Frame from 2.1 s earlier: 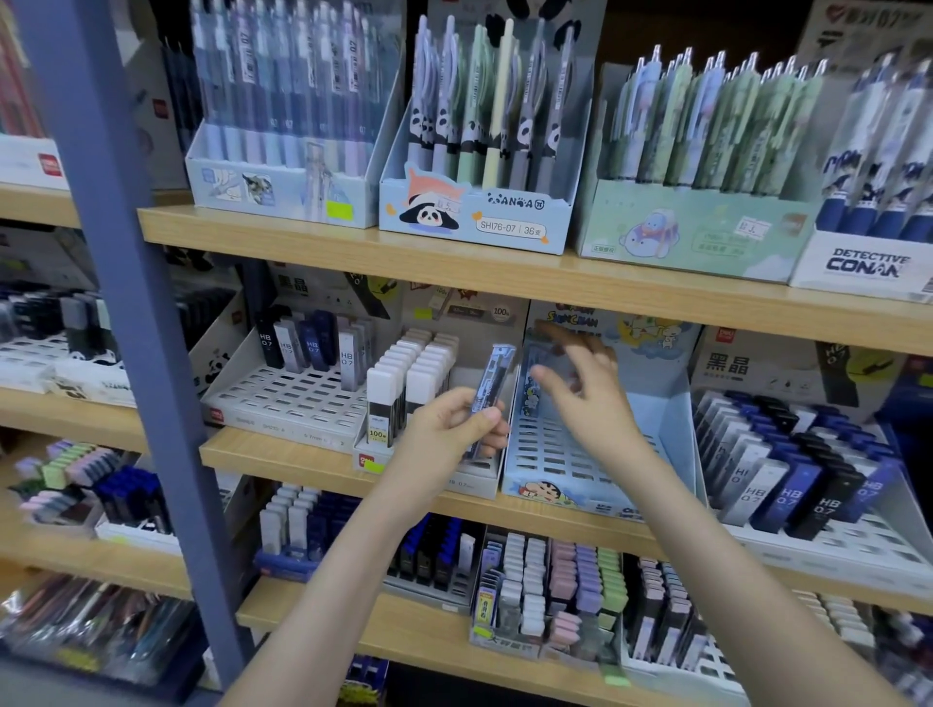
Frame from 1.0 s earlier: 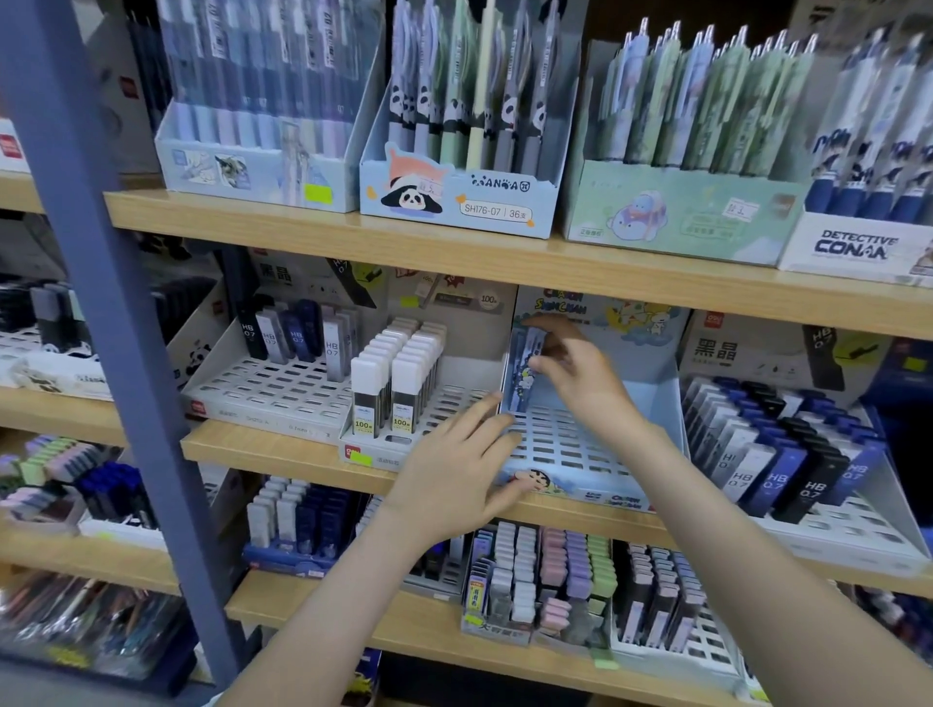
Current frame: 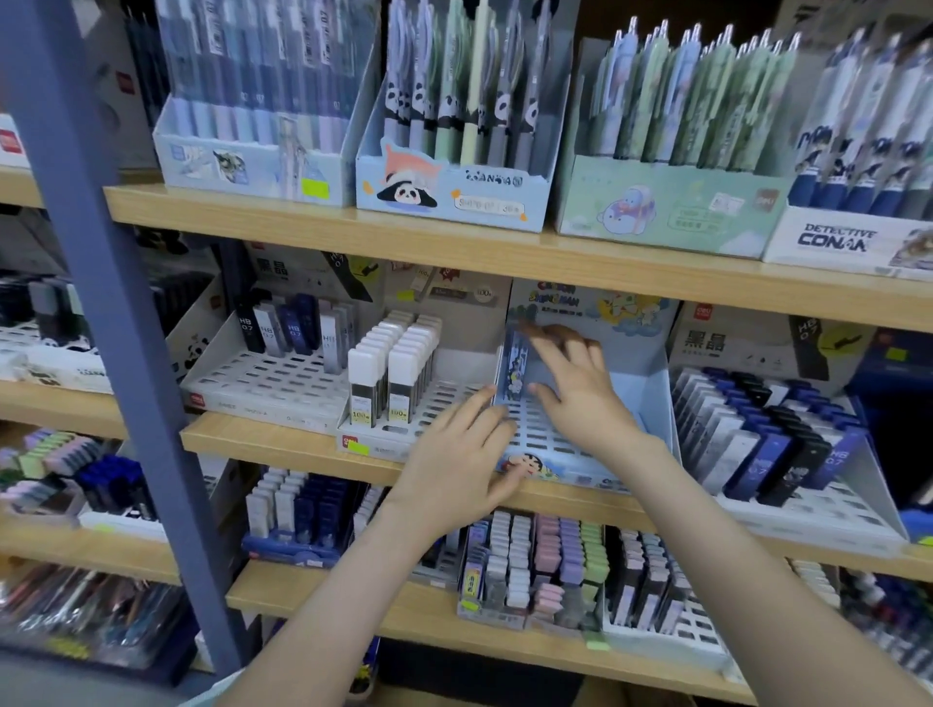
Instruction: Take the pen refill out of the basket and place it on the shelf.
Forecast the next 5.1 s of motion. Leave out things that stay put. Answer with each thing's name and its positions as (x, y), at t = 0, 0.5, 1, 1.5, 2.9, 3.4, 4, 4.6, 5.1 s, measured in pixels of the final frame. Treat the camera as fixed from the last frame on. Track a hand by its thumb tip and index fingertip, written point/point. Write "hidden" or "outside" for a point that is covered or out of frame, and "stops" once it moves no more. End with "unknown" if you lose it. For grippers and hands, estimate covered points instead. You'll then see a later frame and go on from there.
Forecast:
blue pen refill case: hidden hidden hidden hidden hidden hidden outside (594, 597) (563, 371)
green pen refill case: hidden hidden hidden hidden hidden hidden hidden (543, 581) (461, 413)
green pen refill case: hidden hidden hidden hidden hidden hidden outside (517, 574) (437, 419)
blue pen refill case: hidden hidden hidden hidden hidden outside outside (529, 600) (453, 436)
left hand: (525, 457)/(505, 427) outside outside outside outside outside outside (557, 617)/(569, 598) (497, 430)/(473, 443)
right hand: (534, 375)/(525, 322) outside outside outside outside outside outside (557, 581)/(552, 563) (557, 364)/(560, 369)

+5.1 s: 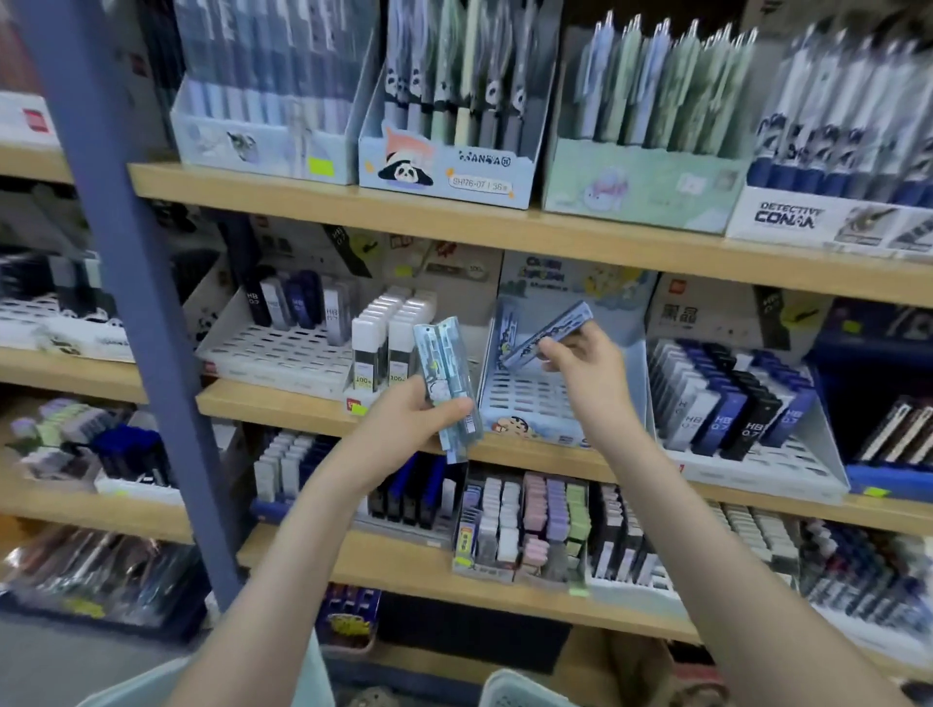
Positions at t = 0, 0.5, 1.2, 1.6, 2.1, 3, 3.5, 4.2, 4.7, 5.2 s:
blue pen refill case: (547, 335) (517, 333) (501, 340) (496, 327) stops
green pen refill case: (456, 376) (459, 352) (455, 356) (486, 361) (552, 331) (530, 339) stops
green pen refill case: (434, 382) (438, 356) (432, 360) (462, 362) (449, 347) (452, 350) (487, 358) (544, 338) stops
blue pen refill case: (449, 396) (451, 368) (445, 371) (471, 377) (465, 357) (467, 359) (497, 375) (465, 350) stops
left hand: (488, 390)/(467, 405) (472, 371)/(474, 369) (467, 380)/(471, 372) (493, 391)/(493, 384) (482, 366)/(485, 362) (485, 373)/(489, 369) (517, 392)/(510, 384) (476, 355)/(483, 352) (478, 361)/(486, 357) (480, 363)/(487, 358)
right hand: (543, 335)/(546, 339) (519, 333)/(529, 343) (511, 346)/(507, 304) (463, 371)/(481, 354) (557, 322)/(562, 320) (543, 333)/(524, 291) (478, 360)/(496, 335) (548, 329)/(551, 335) (544, 324)/(551, 297) (545, 326)/(545, 286)

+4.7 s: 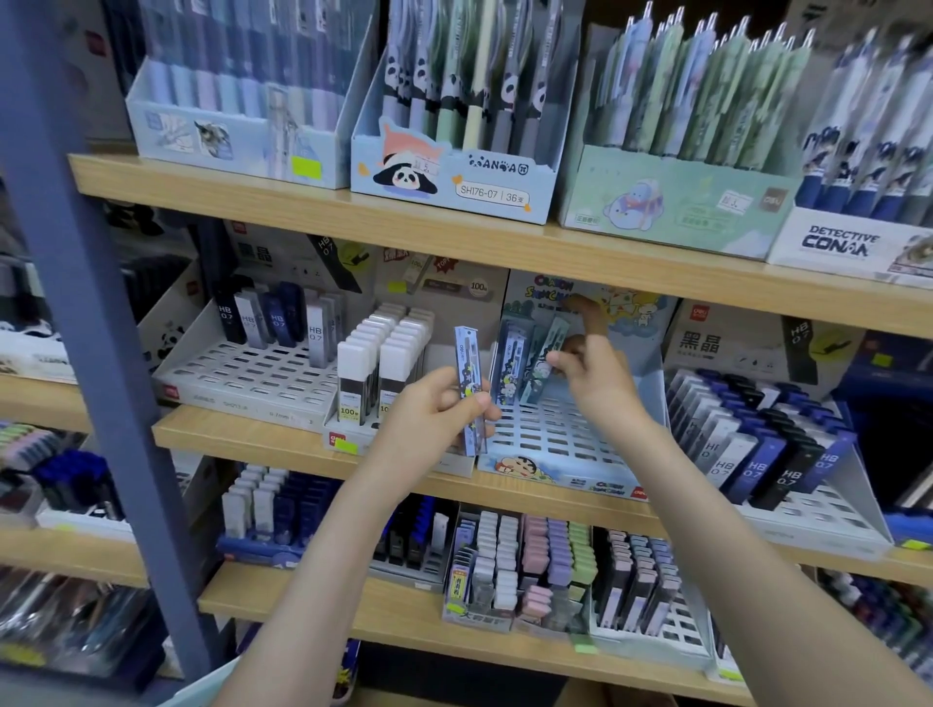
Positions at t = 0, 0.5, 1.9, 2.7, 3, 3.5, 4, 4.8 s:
blue pen refill case: (469, 385) (471, 385) (509, 365) (514, 366) (507, 368) (508, 373) (509, 371) hidden
left hand: (482, 393)/(491, 388) (483, 394)/(491, 388) (509, 402)/(511, 384) (516, 459)/(496, 431) (517, 460)/(496, 428) (522, 461)/(501, 420) (518, 455)/(499, 424) outside
right hand: (552, 349)/(560, 319) (553, 350)/(554, 308) (509, 363)/(516, 330) (520, 349)/(508, 320) (511, 351)/(494, 323) (512, 370)/(499, 337) (531, 388)/(522, 333) outside

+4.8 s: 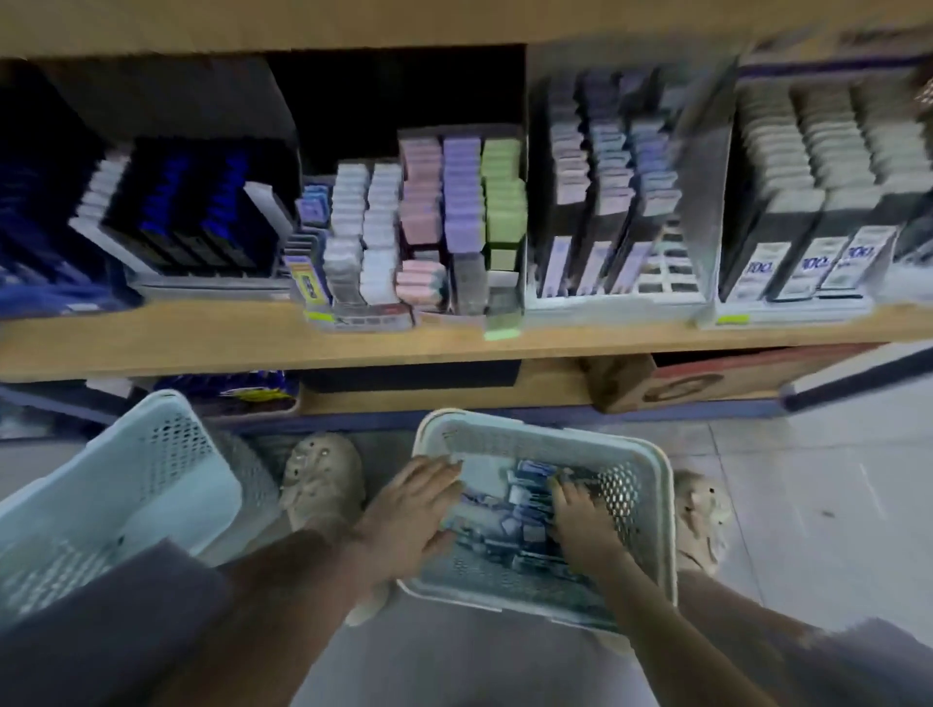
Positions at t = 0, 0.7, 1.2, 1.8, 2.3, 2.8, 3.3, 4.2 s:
green pen refill case: hidden hidden hidden (504, 473) (459, 446) hidden hidden outside
blue pen refill case: hidden hidden hidden (509, 462) (427, 479) (82, 285) hidden hidden
left hand: (454, 536)/(452, 504) (441, 519)/(450, 510) (442, 520)/(448, 513) (491, 515)/(473, 456) (447, 546)/(460, 545) (199, 429)/(265, 354) unknown
right hand: (560, 513)/(556, 462) (565, 552)/(558, 499) (570, 542)/(554, 501) (523, 497)/(520, 473) (426, 518)/(408, 471) (119, 414)/(35, 434) unknown

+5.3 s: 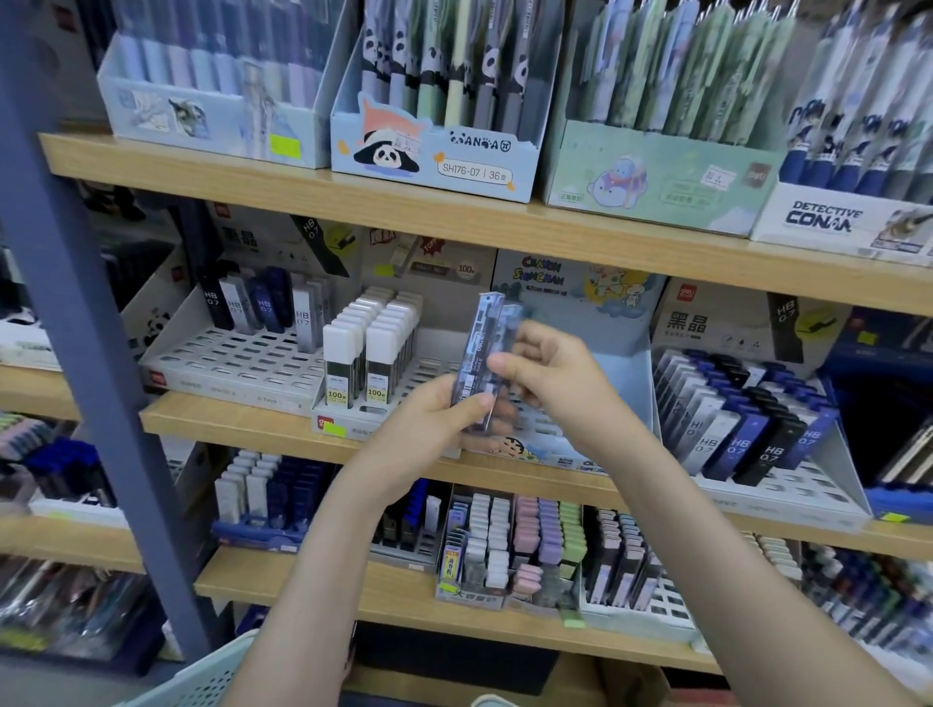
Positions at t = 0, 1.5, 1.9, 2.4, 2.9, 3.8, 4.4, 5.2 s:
blue pen refill case: (475, 353) (424, 339) (422, 338) (504, 350) (502, 361) (484, 365) (510, 364) (492, 363)
left hand: (492, 393)/(512, 390) (436, 373)/(457, 374) (435, 373)/(456, 374) (485, 395)/(479, 373) (504, 445)/(490, 425) stops
right hand: (487, 356)/(483, 349) (492, 353)/(475, 313) (504, 348)/(487, 310) (487, 345)/(487, 331) (497, 354)/(498, 308) (481, 357)/(468, 316) (505, 357)/(515, 314) (489, 354)/(479, 308)

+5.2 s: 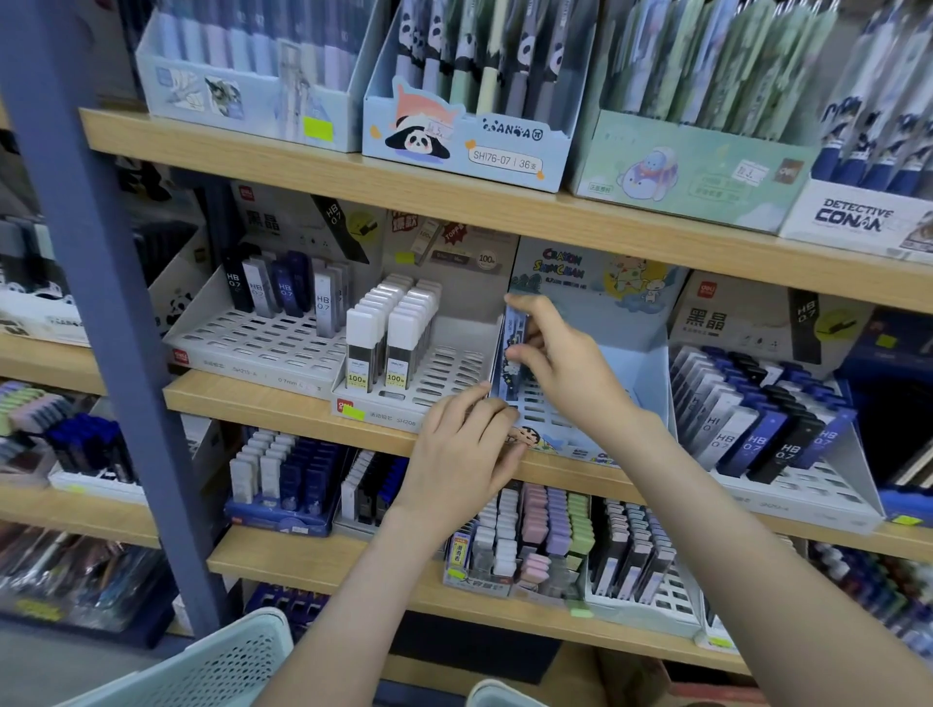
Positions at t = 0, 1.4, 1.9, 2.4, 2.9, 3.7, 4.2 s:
left hand: (516, 434)/(507, 412) (516, 433)/(507, 412) (516, 436)/(509, 413) (542, 514)/(546, 470) outside outside outside
right hand: (508, 344)/(500, 298) (515, 358)/(515, 311) (517, 353)/(513, 308) (592, 477)/(601, 427) outside outside outside

